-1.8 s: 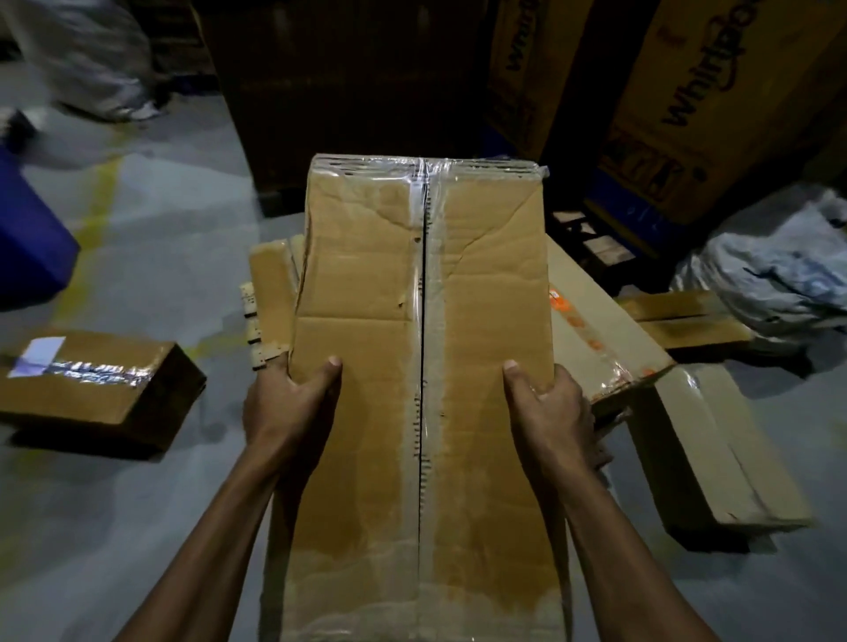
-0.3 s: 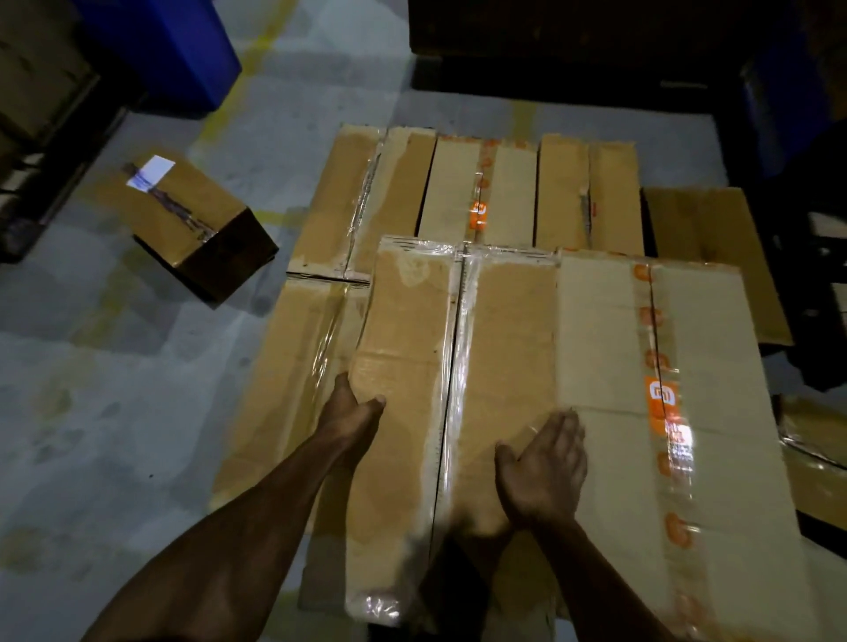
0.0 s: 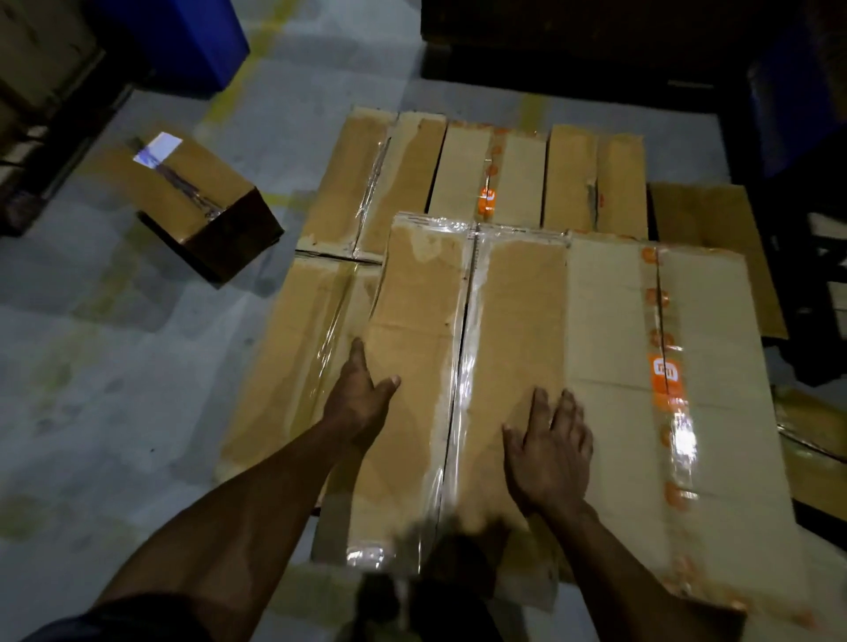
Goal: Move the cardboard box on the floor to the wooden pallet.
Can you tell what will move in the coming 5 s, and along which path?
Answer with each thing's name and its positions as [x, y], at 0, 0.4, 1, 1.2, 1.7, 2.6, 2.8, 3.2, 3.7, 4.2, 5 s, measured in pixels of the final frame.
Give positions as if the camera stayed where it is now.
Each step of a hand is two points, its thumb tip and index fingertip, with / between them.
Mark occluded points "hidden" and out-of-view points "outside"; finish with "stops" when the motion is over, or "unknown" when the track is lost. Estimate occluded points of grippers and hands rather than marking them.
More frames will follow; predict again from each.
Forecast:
brown box with clear tape and pale patches: [463, 387] [471, 347] [479, 335] [480, 326] [480, 321] [479, 327] [478, 327] [479, 323] [486, 327] stops
left hand: [397, 379]/[361, 343] [372, 535]/[344, 456] [345, 557]/[342, 473] [348, 541]/[345, 457] [349, 526]/[348, 445] [348, 524]/[350, 449] [345, 530]/[347, 447] [347, 530]/[349, 447] [329, 514]/[331, 459] [91, 535]/[101, 509] outside
right hand: [511, 420]/[548, 385] [482, 546]/[539, 489] [466, 591]/[522, 519] [471, 574]/[522, 504] [476, 553]/[522, 494] [512, 572]/[539, 499] [531, 579]/[545, 527] [528, 580]/[546, 515] [492, 557]/[518, 515] [238, 499]/[276, 462] outside/[36, 364]

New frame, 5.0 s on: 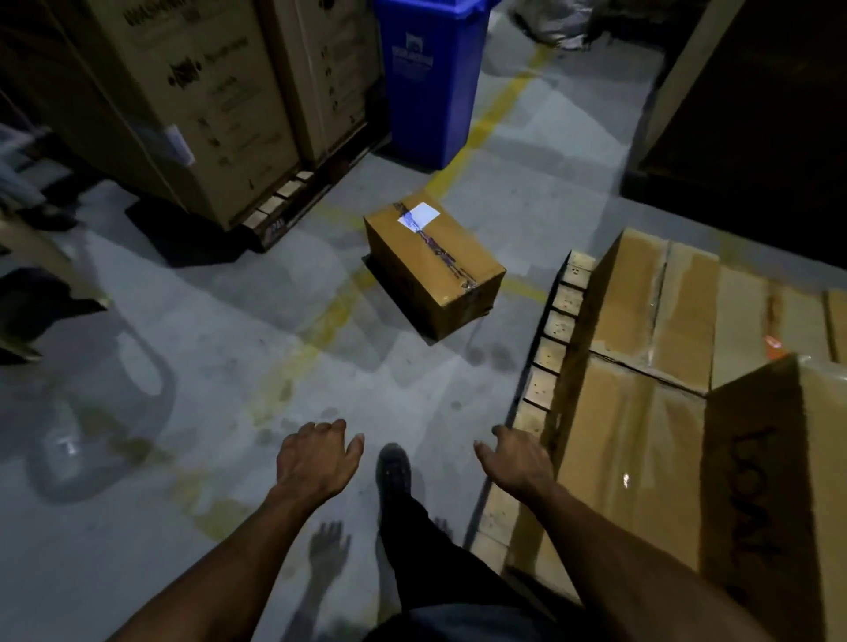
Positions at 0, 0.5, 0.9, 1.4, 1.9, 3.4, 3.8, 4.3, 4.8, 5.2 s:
brown box with white label and Flipkart tape: [434, 262] [434, 262] [434, 262] [434, 262] [434, 262] [429, 258] [425, 219] [407, 172] [448, 254] [540, 337]
left hand: [359, 433]/[340, 422] [326, 247]/[316, 251] [332, 168]/[327, 174] [393, 105]/[387, 116] [465, 112]/[466, 120] [459, 231]/[459, 233] [456, 185]/[464, 191] [453, 105]/[475, 130] [516, 182]/[535, 207] [627, 246]/[631, 265]
right hand: [474, 440]/[493, 436] [418, 257]/[435, 264] [402, 199]/[420, 214] [427, 165]/[441, 183] [452, 166]/[457, 188] [412, 249]/[395, 269] [405, 213]/[389, 237] [363, 139]/[335, 180] [411, 235]/[370, 282] [518, 350]/[470, 420]

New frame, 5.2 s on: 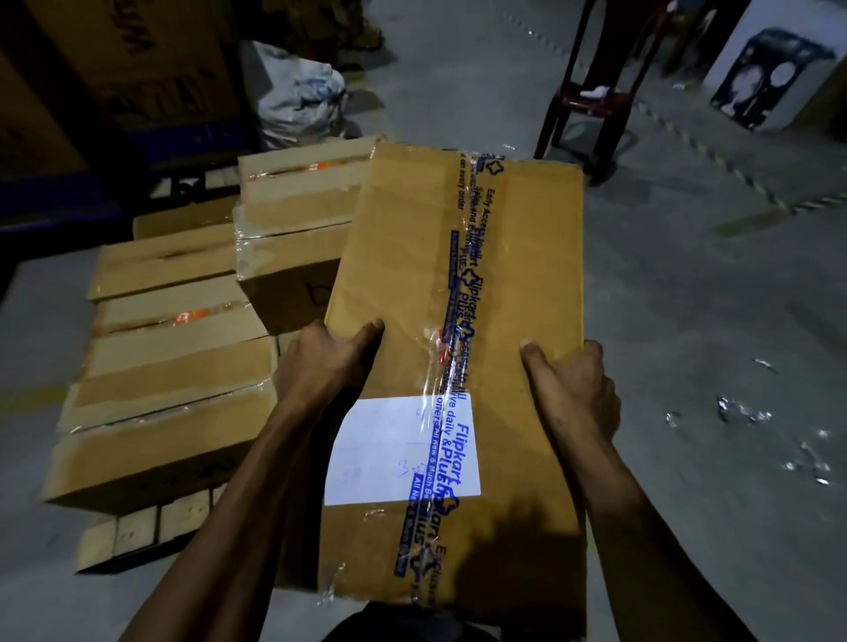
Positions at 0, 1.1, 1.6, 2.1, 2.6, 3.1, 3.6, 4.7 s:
brown box with white label and Flipkart tape: [450, 371] [364, 285] [342, 299] [408, 278] [405, 292] [391, 300] [379, 312] [388, 292]
left hand: [381, 314]/[344, 335] [290, 297]/[279, 343] [285, 314]/[289, 362] [400, 295]/[417, 327] [405, 311]/[417, 344] [392, 325]/[401, 357] [382, 333]/[379, 365] [490, 319]/[461, 325]
right hand: [528, 336]/[578, 344] [377, 212]/[391, 205] [333, 224]/[340, 217] [382, 219]/[368, 215] [386, 243]/[374, 239] [374, 250]/[360, 249] [378, 268]/[354, 253] [456, 246]/[426, 243]

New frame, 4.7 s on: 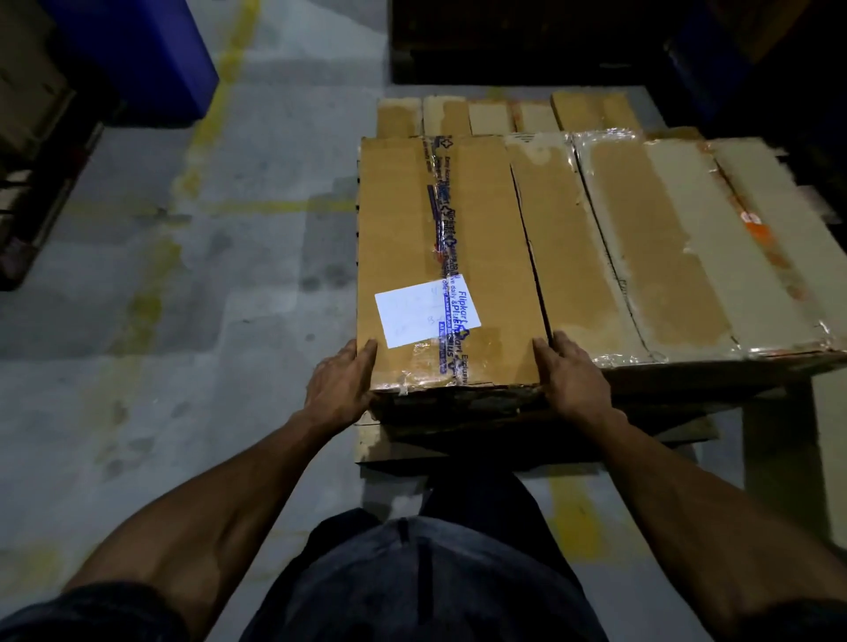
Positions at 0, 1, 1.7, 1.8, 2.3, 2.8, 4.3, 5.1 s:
pale beige cardboard box: [814, 457] [814, 457] [814, 457] [814, 457] [814, 457] [814, 457] [814, 457] [846, 454]
left hand: [380, 395]/[371, 340] [386, 392]/[377, 339] [404, 373]/[396, 346] [410, 388]/[405, 356] [508, 533]/[495, 505] outside/[845, 615] outside outside/[799, 439]
right hand: [537, 389]/[540, 333] [546, 386]/[544, 331] [545, 407]/[556, 393] [550, 429]/[566, 408] [620, 636]/[656, 613] outside outside outside

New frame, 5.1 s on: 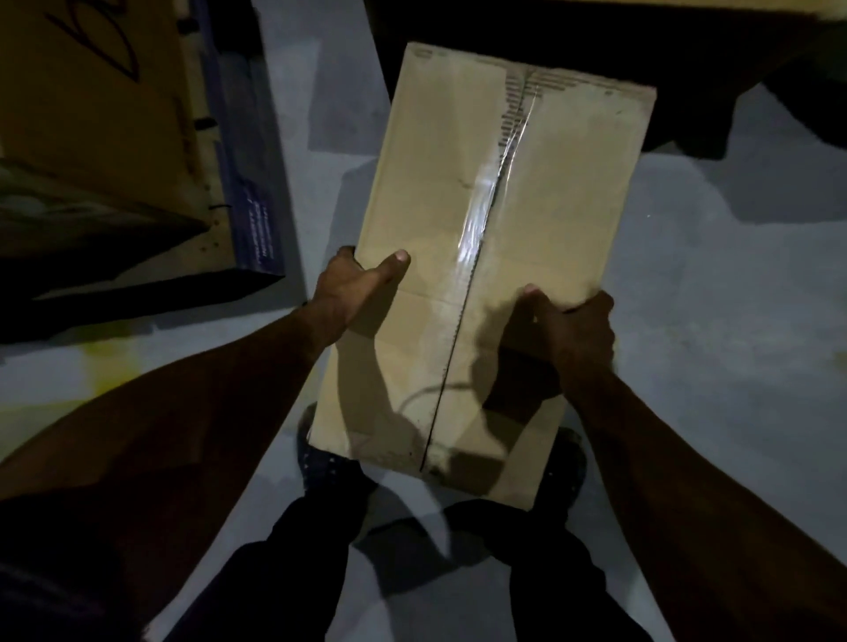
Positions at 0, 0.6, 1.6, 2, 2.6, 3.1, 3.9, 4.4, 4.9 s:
pale beige cardboard box: [476, 271] [459, 305] hidden hidden hidden hidden hidden hidden hidden
left hand: [409, 244]/[363, 255] [376, 261]/[352, 288] unknown
right hand: [534, 284]/[593, 293] [555, 295]/[610, 320] unknown

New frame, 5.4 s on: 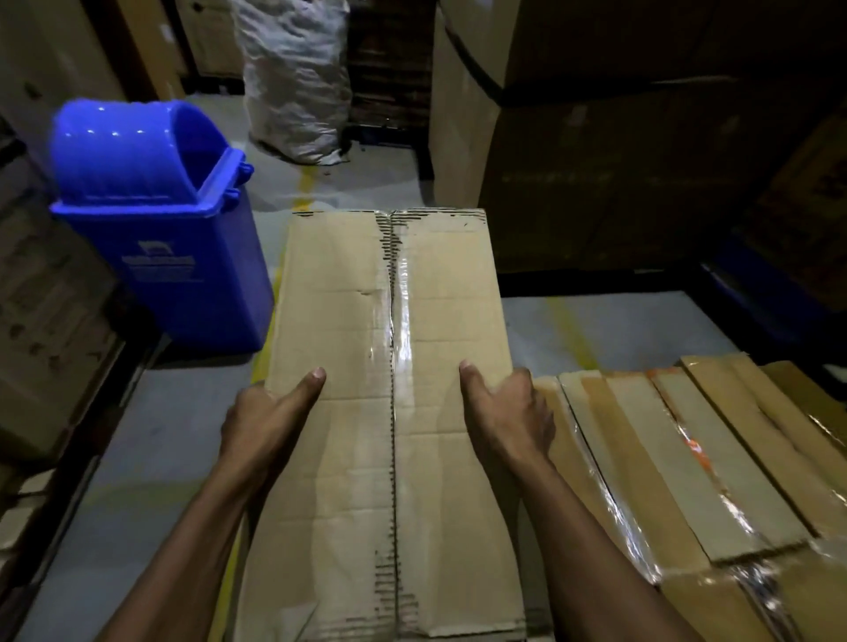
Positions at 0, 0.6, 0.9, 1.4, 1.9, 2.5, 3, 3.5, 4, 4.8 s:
pale beige cardboard box: [393, 417] [404, 230] [452, 193] [533, 169] [613, 164] [735, 195] [805, 232] [803, 255] [758, 304] [730, 390]
left hand: [322, 365]/[298, 392] [373, 179]/[361, 202] [430, 153]/[416, 171] [526, 134]/[510, 153] [625, 132]/[611, 149] [758, 165]/[743, 179] outside/[837, 228] outside/[846, 271] [826, 302]/[806, 323] [781, 391]/[767, 393]
right hand: [472, 356]/[504, 374] [462, 212]/[483, 241] [502, 182]/[516, 212] [581, 161]/[590, 188] [657, 161]/[656, 190] [779, 199]/[767, 228] [833, 235]/[804, 258] [805, 249]/[766, 265] [749, 307]/[707, 318] [718, 397]/[688, 409]

